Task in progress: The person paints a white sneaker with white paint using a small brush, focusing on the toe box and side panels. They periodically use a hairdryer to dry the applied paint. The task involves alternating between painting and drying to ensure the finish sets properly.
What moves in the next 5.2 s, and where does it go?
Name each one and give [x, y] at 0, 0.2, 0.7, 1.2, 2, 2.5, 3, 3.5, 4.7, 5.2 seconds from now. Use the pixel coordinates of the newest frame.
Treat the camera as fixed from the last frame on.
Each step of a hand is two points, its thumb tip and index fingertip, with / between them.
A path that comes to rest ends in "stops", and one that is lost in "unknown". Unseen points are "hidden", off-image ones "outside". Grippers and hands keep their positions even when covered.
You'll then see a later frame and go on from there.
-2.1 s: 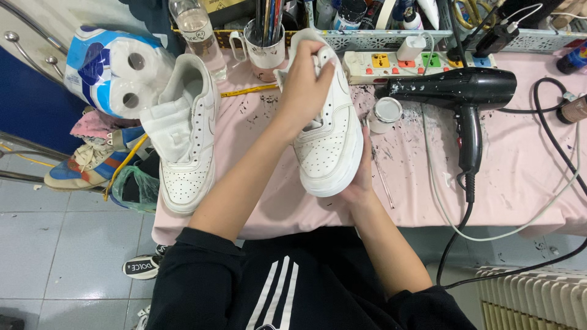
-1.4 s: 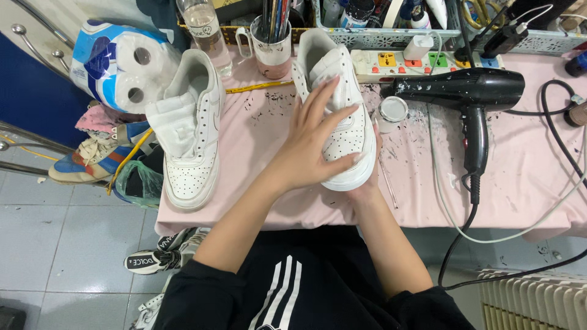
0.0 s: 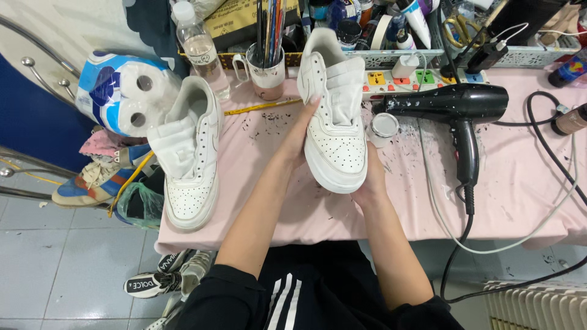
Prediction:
white sneaker: [334, 115] [330, 119] [323, 111] [326, 103] [333, 99] [337, 101] [347, 95] stops
thin silver paintbrush: [367, 178] [367, 178] [367, 178] [367, 178] [374, 171] [441, 111] [431, 111] [414, 104] [421, 120] [448, 146]
left hand: [313, 100]/[333, 103] [319, 115]/[307, 105] [318, 173]/[325, 128] [322, 152]/[316, 114] [330, 145]/[325, 108] [341, 146]/[335, 111] [349, 146]/[348, 105] [351, 149]/[340, 106] [351, 148]/[348, 111] [350, 144]/[347, 110]
right hand: [363, 141]/[344, 132] [357, 141]/[338, 134] [356, 129]/[337, 125] [371, 164]/[385, 164] [385, 166]/[395, 153] [442, 134]/[437, 116] [411, 121]/[413, 126] [403, 119]/[406, 123] [429, 161]/[428, 162] [457, 164]/[460, 161]

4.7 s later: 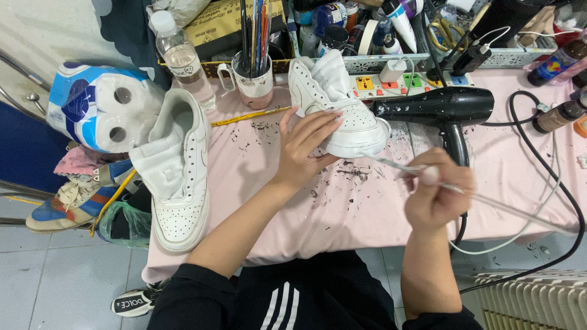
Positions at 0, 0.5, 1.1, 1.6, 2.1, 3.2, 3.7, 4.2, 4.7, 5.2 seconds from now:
thin silver paintbrush: [468, 193] [485, 201] [472, 210] [443, 211] [436, 210] [483, 216] [441, 225] [415, 215] [447, 217] [440, 223]
left hand: [344, 157]/[340, 120] [343, 153]/[339, 119] [350, 158]/[342, 123] [351, 161]/[343, 125] [353, 164]/[346, 127] [354, 167]/[348, 130] [356, 165]/[343, 126] [357, 165]/[329, 118] [360, 168]/[333, 118] [361, 166]/[335, 118]
right hand: [427, 172]/[425, 171] [454, 173]/[457, 169] [435, 186]/[438, 180] [402, 185]/[411, 189] [395, 181]/[402, 183] [451, 179]/[451, 182] [404, 188]/[408, 195] [379, 178]/[390, 183] [410, 164]/[414, 175] [403, 176]/[407, 189]

